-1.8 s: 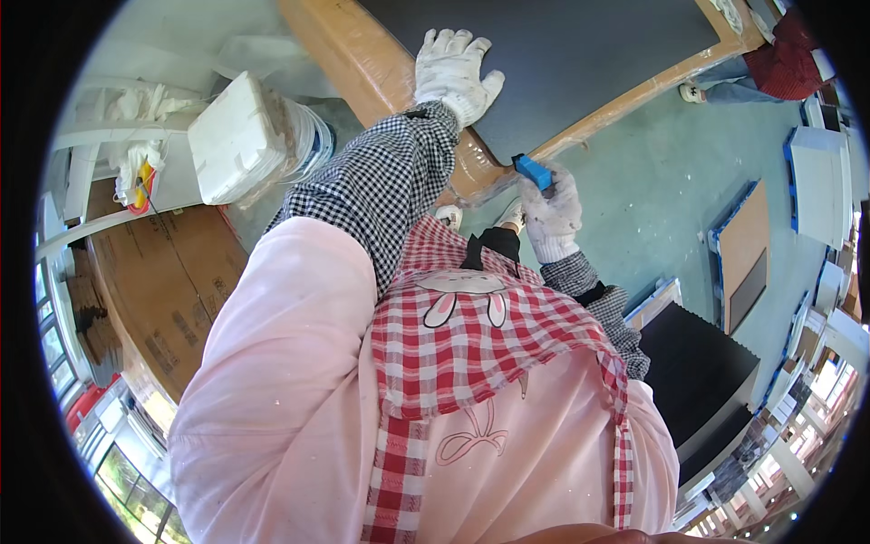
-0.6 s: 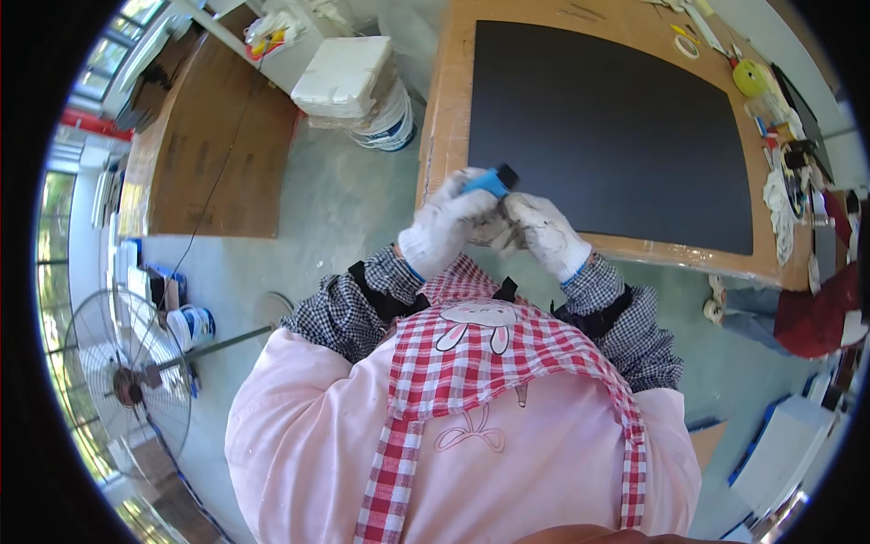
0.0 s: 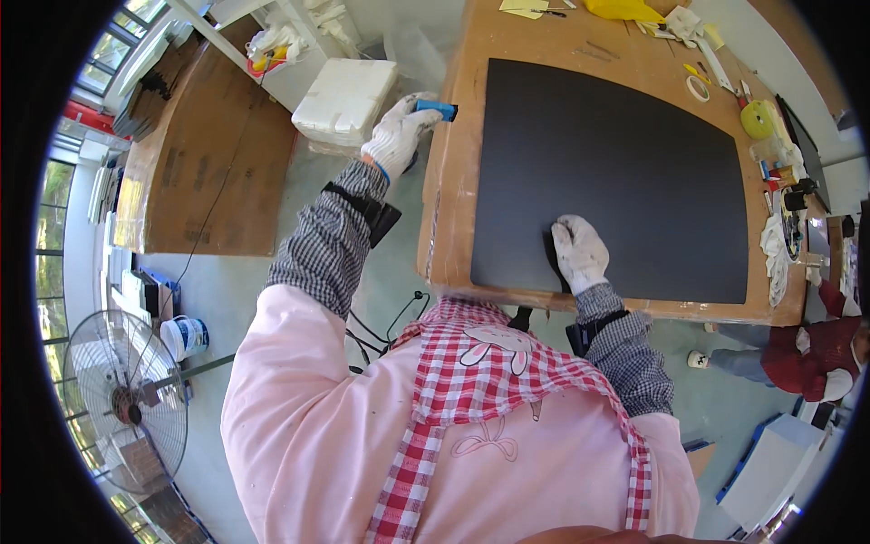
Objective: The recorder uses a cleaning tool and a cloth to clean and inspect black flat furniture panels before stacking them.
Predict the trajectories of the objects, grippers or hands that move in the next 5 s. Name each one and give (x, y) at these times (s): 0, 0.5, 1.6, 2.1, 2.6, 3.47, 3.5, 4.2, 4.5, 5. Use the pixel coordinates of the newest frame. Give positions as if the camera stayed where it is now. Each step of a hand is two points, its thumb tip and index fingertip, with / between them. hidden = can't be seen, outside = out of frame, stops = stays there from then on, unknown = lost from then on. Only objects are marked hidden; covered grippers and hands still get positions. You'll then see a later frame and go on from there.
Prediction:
blue cleaning tool with black tip: (436, 110) (469, 53) (474, 56) (472, 56) (471, 56) (466, 70) (466, 66) (462, 78) stops
left hand: (433, 116)/(433, 98) (468, 59)/(460, 52) (479, 59)/(472, 53) (476, 61)/(467, 54) (476, 60)/(468, 54) (468, 75)/(462, 69) (468, 72)/(463, 66) (464, 84)/(459, 79) stops
right hand: (554, 227)/(559, 224) (556, 240)/(563, 234) (546, 242)/(556, 237) (544, 243)/(554, 236) (541, 241)/(551, 235) stops

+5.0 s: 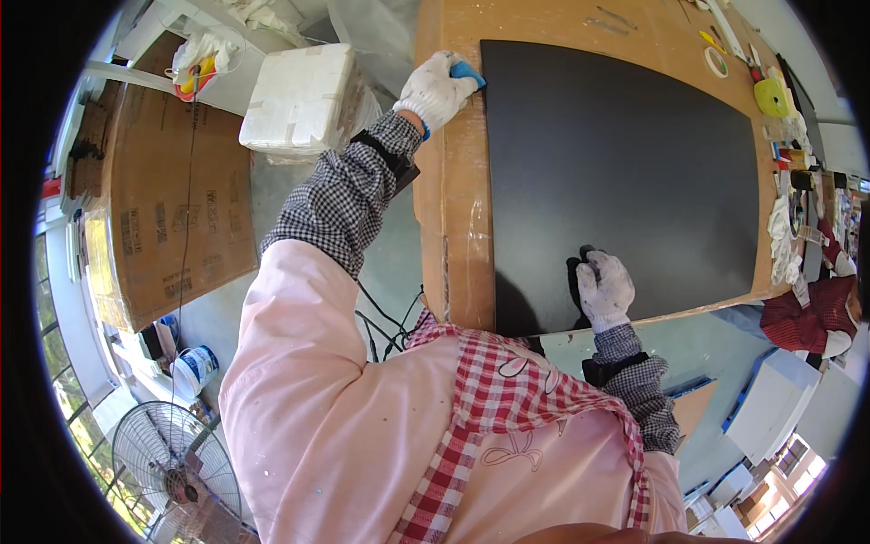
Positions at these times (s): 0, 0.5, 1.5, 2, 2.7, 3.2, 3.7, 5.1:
blue cleaning tool with black tip: (468, 73) (468, 110) (466, 113) (462, 134) (458, 140) (456, 207) (458, 161) (457, 200)
left hand: (474, 83)/(464, 74) (476, 121)/(467, 113) (469, 122)/(458, 108) (471, 147)/(461, 135) (468, 149)/(456, 138) (463, 218)/(454, 202) (465, 172)/(456, 158) (466, 212)/(454, 197)
right hand: (581, 266)/(590, 255) (580, 266)/(590, 255) (578, 258)/(587, 246) (576, 258)/(585, 244) (573, 258)/(582, 244) (572, 258)/(581, 244) (572, 258)/(580, 244) (569, 249)/(580, 233)

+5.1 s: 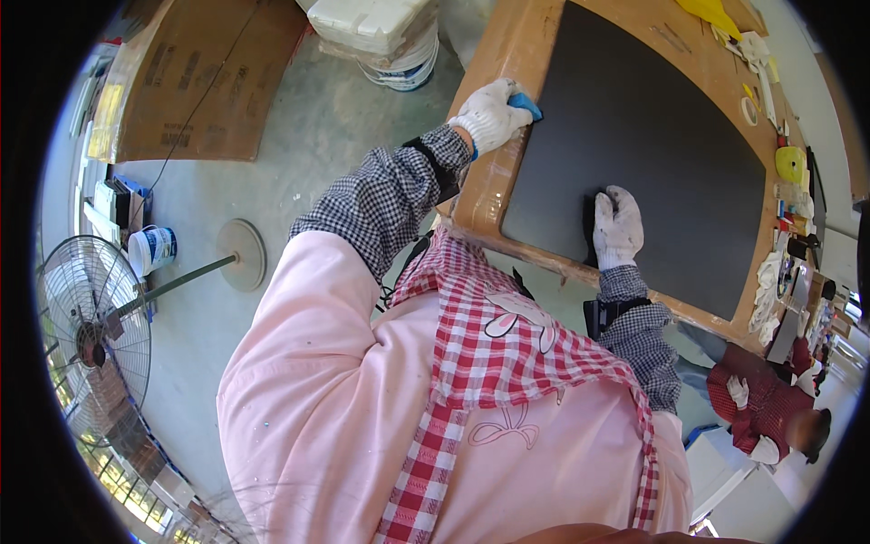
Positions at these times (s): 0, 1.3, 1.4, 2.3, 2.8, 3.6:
blue cleaning tool with black tip: (525, 106) (496, 160) (498, 153) (486, 210) (486, 212) (602, 252)
left hand: (531, 117)/(521, 104) (501, 171)/(490, 153) (503, 168)/(491, 150) (494, 221)/(476, 203) (501, 218)/(478, 207) (599, 241)/(612, 229)
right hand: (600, 196)/(610, 189) (598, 184)/(609, 178) (599, 183)/(609, 177) (600, 179)/(609, 171) (596, 175)/(604, 166) (647, 295)/(637, 287)

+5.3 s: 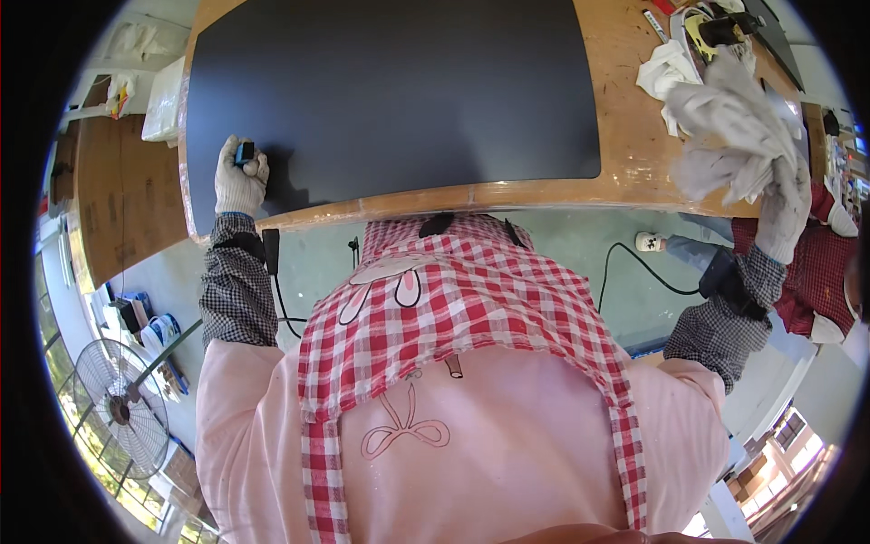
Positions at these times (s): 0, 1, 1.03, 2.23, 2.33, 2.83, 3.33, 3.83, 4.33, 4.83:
blue cleaning tool with black tip: (245, 152) (249, 247) (245, 250) (215, 265) (209, 253) (223, 187) (219, 193) (218, 192) (221, 189) (220, 185)
white wiping cloth: (727, 129) (433, 120) (412, 124) (232, 125) (224, 116) (238, 45) outside (256, 30) (253, 35) (249, 6)
left hand: (232, 137)/(244, 144) (224, 248)/(236, 242) (222, 251)/(234, 244) (197, 266)/(203, 258) (193, 252)/(199, 245) (208, 179)/(218, 174) (207, 181)/(220, 179) (205, 179)/(218, 177) stops
right hand: (777, 159)/(777, 142) (447, 168)/(414, 162) (434, 170)/(401, 165) (225, 165)/(222, 158) (213, 152)/(214, 145) (214, 70)/(214, 59) (207, 13)/(214, 4) (257, 38)/(253, 23) (244, 44)/(257, 31) (245, 15)/(254, 5)

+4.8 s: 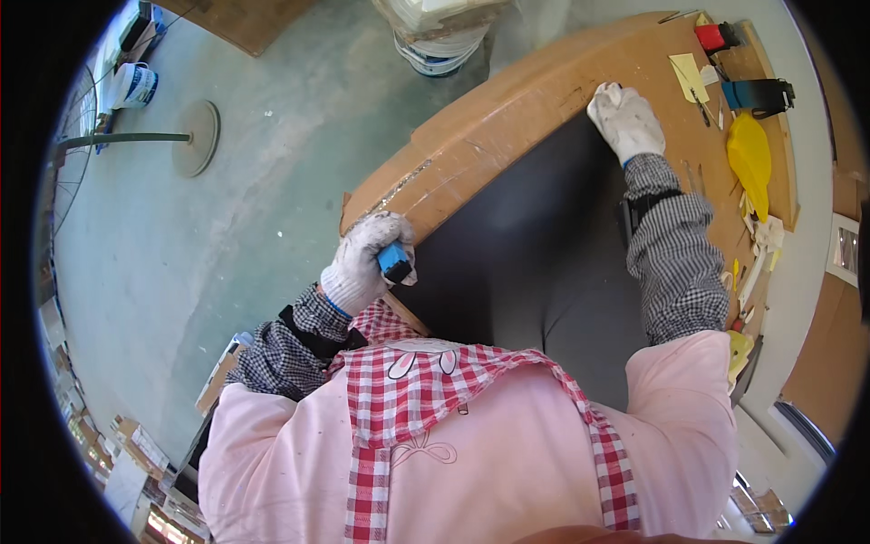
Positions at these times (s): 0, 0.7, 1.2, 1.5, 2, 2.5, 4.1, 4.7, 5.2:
blue cleaning tool with black tip: (394, 261) (391, 261) (377, 261) (361, 262) (310, 281) (308, 292) (393, 353) (416, 361) (413, 363)
white wiping cloth: (612, 106) (600, 110) (556, 142) (572, 152) (401, 279) (428, 344) (520, 395) (610, 452) (587, 436)
left hand: (390, 218)/(403, 236) (390, 218)/(402, 238) (369, 221)/(384, 235) (347, 223)/(363, 234) (288, 252)/(306, 258) (286, 263)/(304, 270) (395, 320)/(408, 336) (432, 332)/(436, 349) (432, 337)/(431, 353)
right hand: (599, 106)/(610, 105) (591, 109)/(602, 107) (553, 127)/(563, 128) (581, 133)/(578, 137) (396, 264)/(419, 257) (428, 324)/(451, 313) (497, 372)/(504, 366) (630, 444)/(624, 425) (591, 420)/(605, 414)

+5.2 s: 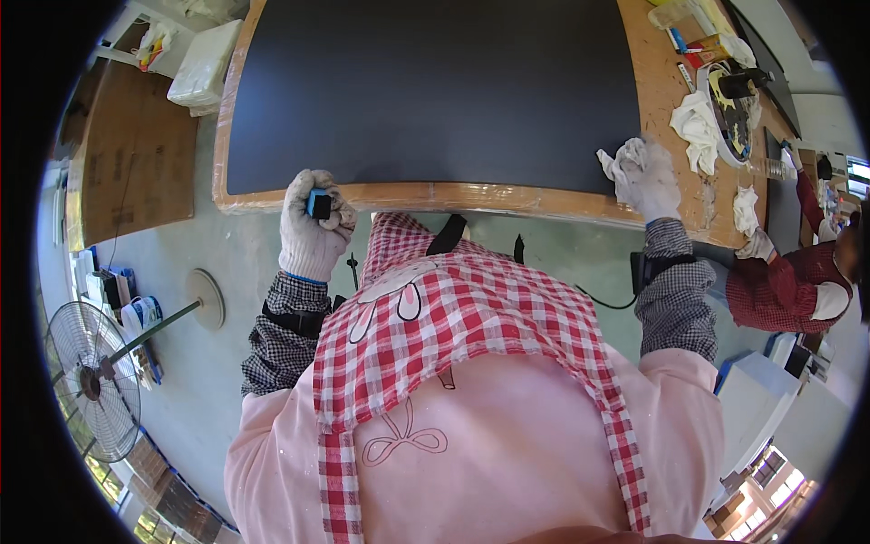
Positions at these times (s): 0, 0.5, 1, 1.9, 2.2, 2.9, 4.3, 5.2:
blue cleaning tool with black tip: (318, 204) (326, 211) (320, 241) (285, 198) (235, 132) outside outside outside
white wiping cloth: (628, 166) (581, 160) (356, 158) (384, 122) (652, 68) (624, 44) stops
left hand: (305, 169)/(318, 182) (311, 182)/(325, 187) (297, 220)/(314, 221) (264, 194)/(276, 185) (222, 128)/(227, 121) outside outside outside
right hand: (628, 161)/(638, 145) (569, 177)/(573, 174) (347, 180)/(356, 165) (383, 134)/(406, 118) (642, 85)/(634, 64) (444, 75)/(456, 53) stops

